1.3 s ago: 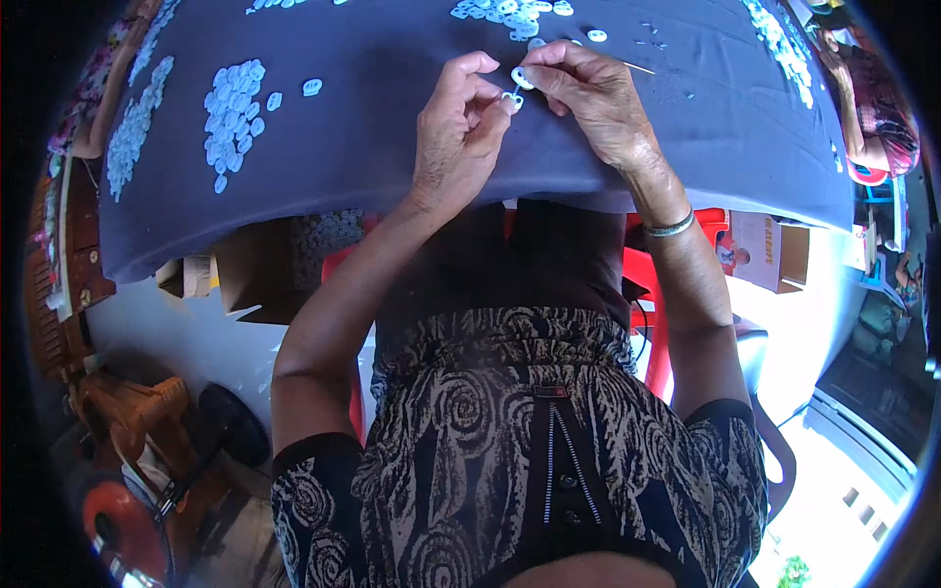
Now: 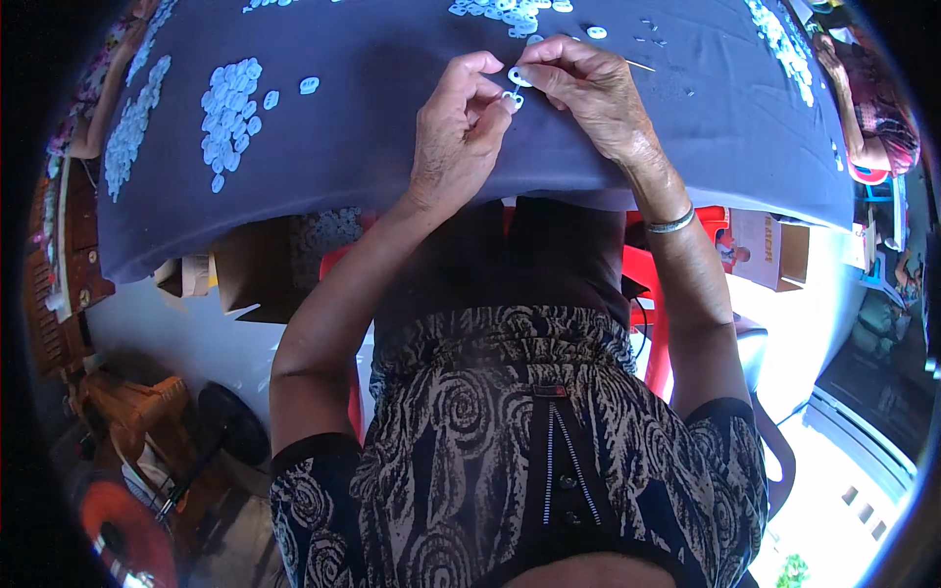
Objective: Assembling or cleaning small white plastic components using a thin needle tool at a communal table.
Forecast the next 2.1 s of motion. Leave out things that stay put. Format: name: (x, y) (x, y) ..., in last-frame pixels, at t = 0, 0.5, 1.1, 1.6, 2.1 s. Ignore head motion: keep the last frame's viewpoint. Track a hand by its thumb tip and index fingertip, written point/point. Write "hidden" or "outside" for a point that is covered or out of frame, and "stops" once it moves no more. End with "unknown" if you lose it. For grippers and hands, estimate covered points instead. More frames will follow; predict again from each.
small white oval plastic cap with holes: (519, 76) (512, 85) (519, 94) (525, 95) (518, 105)
right hand: (527, 70)/(519, 65) (521, 81)/(513, 73) (524, 116)/(516, 88) (528, 116)/(517, 86) (508, 133)/(520, 93)

